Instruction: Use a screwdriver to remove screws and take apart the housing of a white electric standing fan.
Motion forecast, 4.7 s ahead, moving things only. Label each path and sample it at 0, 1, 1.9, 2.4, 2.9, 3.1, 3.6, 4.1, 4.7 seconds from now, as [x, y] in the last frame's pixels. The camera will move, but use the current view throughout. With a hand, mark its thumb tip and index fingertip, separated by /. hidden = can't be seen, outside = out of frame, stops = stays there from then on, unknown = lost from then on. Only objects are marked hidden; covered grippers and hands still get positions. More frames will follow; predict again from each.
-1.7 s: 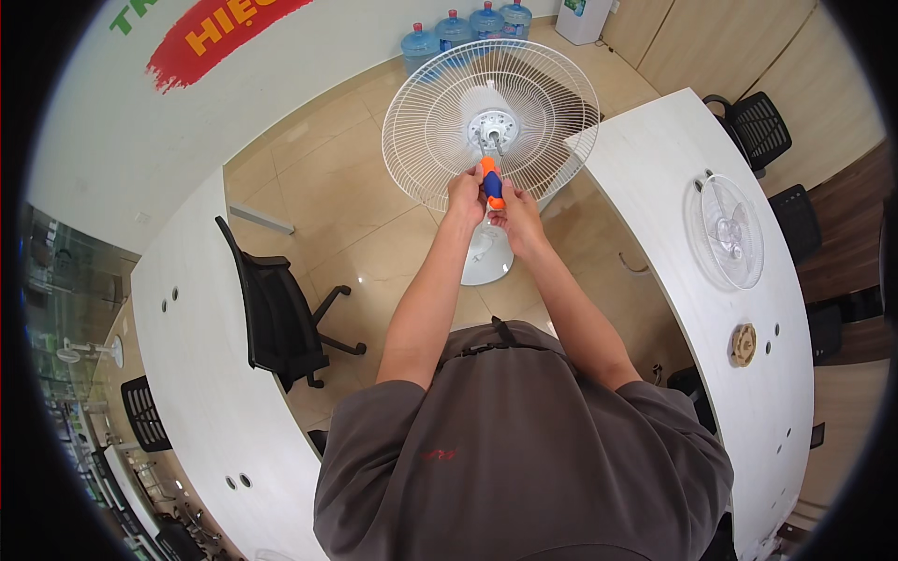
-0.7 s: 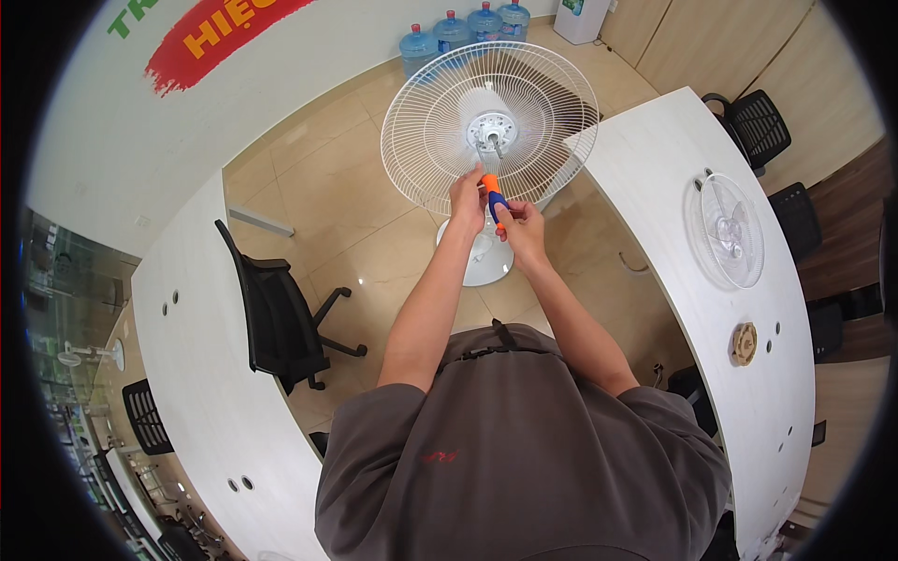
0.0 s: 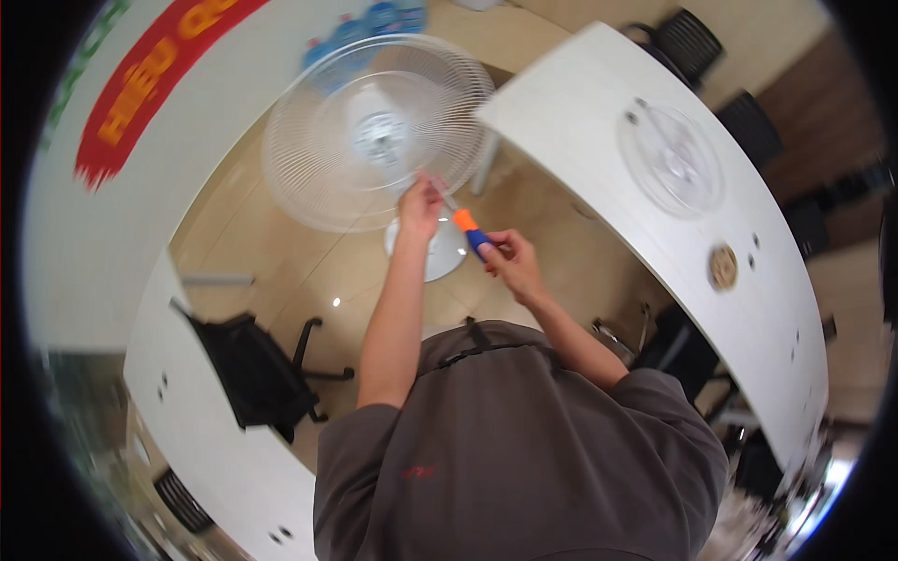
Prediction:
orange and blue screwdriver: [470, 229] [655, 283] [515, 251] [420, 225] [420, 205] [431, 201] [430, 178] [422, 178] [419, 173]
left hand: [420, 172]/[429, 174] [625, 218]/[623, 210] [499, 231]/[505, 236] [405, 195]/[418, 195] [405, 179]/[419, 178] [415, 176]/[430, 176] [418, 156]/[430, 161] [410, 153]/[423, 168] [415, 154]/[422, 164]
right hand: [482, 248]/[486, 240] [656, 296]/[654, 301] [531, 263]/[529, 257] [428, 238]/[429, 234] [423, 221]/[430, 215] [433, 219]/[440, 211] [436, 192]/[437, 185] [430, 188]/[429, 185] [441, 175]/[427, 187]

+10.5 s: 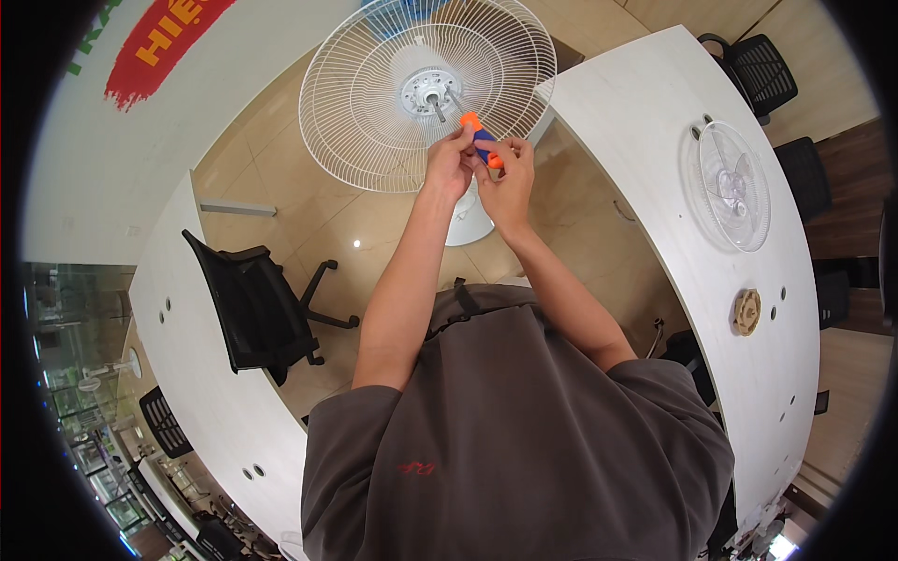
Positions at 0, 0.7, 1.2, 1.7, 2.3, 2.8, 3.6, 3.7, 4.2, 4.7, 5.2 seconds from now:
orange and blue screwdriver: [476, 133] [475, 138] [474, 137] [475, 139] [475, 141] [479, 143] [498, 162] [509, 170] [623, 229] [680, 321] [652, 285]
small metal screw: [448, 90] [453, 87] [453, 87] [451, 86] [450, 87] [453, 93] hidden hidden hidden [712, 204] [685, 227]
left hand: [463, 127]/[477, 126] [462, 124]/[476, 123] [459, 125]/[475, 124] [459, 126]/[475, 124] [460, 125]/[475, 127] [455, 120]/[475, 126] [454, 119]/[473, 125] [462, 116]/[479, 121] [598, 169]/[595, 173] [655, 226]/[655, 219] [629, 221]/[623, 216]
right hand: [476, 156]/[493, 136] [479, 160]/[489, 157] [477, 161]/[490, 149] [475, 158]/[487, 152] [474, 153]/[490, 147] [480, 159]/[493, 156] [506, 180]/[514, 176] [518, 189]/[525, 185] [622, 248]/[624, 246] [677, 333]/[676, 336] [652, 298]/[652, 300]

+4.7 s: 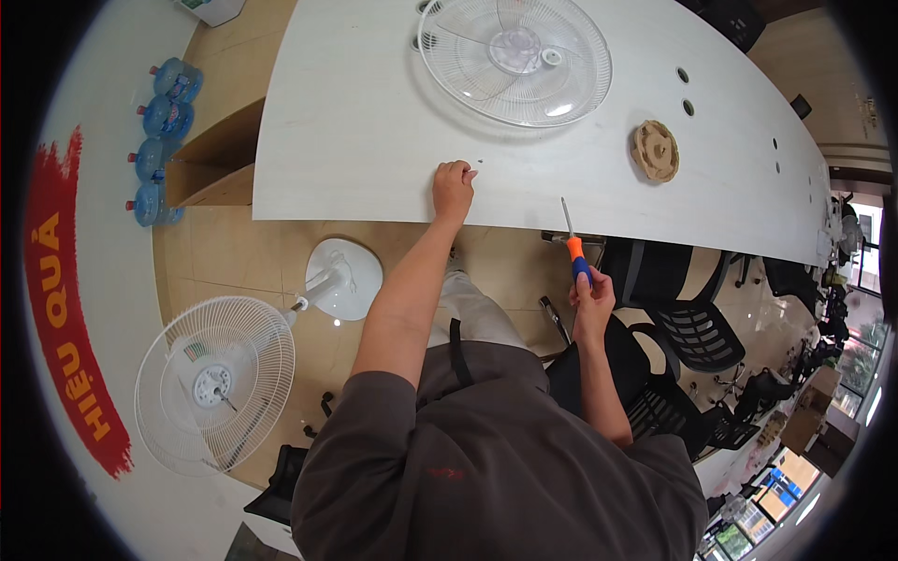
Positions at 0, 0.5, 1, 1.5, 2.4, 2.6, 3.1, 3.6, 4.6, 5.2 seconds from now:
orange and blue screwdriver: [577, 254] [511, 259] [358, 357] [300, 380] [364, 376] [383, 340] [505, 308] [312, 386] [260, 379] [263, 387]
small metal screw: [471, 173] [441, 287] stops
left hand: [473, 174]/[467, 168] [437, 215]/[431, 210] [324, 350]/[337, 338] [261, 366]/[277, 361] [338, 378]/[348, 373] [376, 412]/[375, 413] [383, 416]/[382, 416] [302, 407]/[310, 391] [246, 382]/[255, 370] [247, 385]/[266, 377]
right hand: [581, 274]/[586, 269] [521, 278]/[526, 269] [371, 368]/[371, 350] [299, 391]/[304, 378] [372, 382]/[377, 370] [392, 346]/[397, 338] [498, 303]/[500, 308] [332, 394]/[327, 374] [270, 394]/[270, 380] [273, 395]/[275, 391]

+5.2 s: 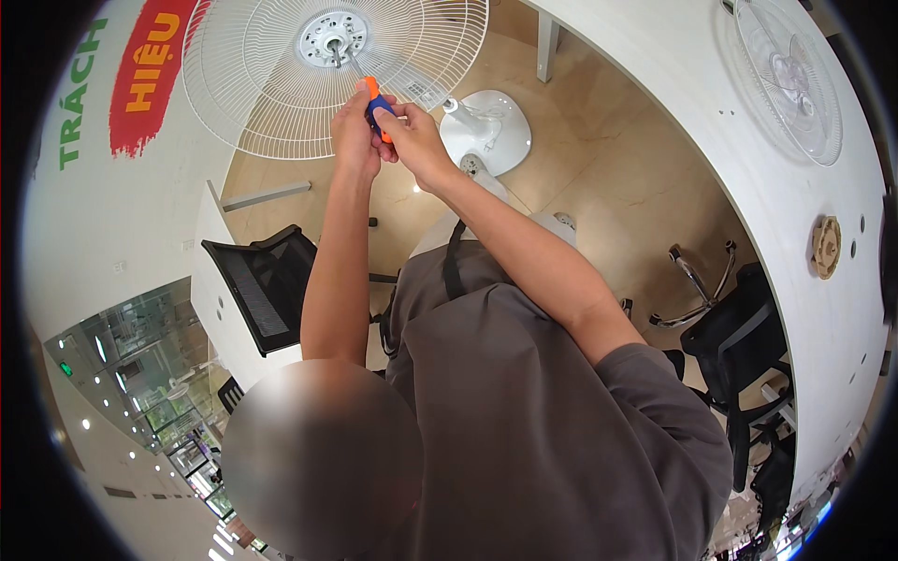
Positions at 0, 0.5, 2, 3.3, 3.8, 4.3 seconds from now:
orange and blue screwdriver: [375, 101] [373, 102] [363, 104] [384, 100] [395, 89] [405, 79]
left hand: [361, 83]/[385, 98] [359, 87]/[380, 98] [358, 77]/[361, 90] [372, 79]/[402, 84] [377, 75]/[415, 68] [392, 70]/[411, 64]
right hand: [380, 112]/[381, 117] [377, 112]/[378, 117] [379, 103]/[367, 124] [374, 129]/[384, 88] [396, 114]/[412, 95] [395, 110]/[419, 88]

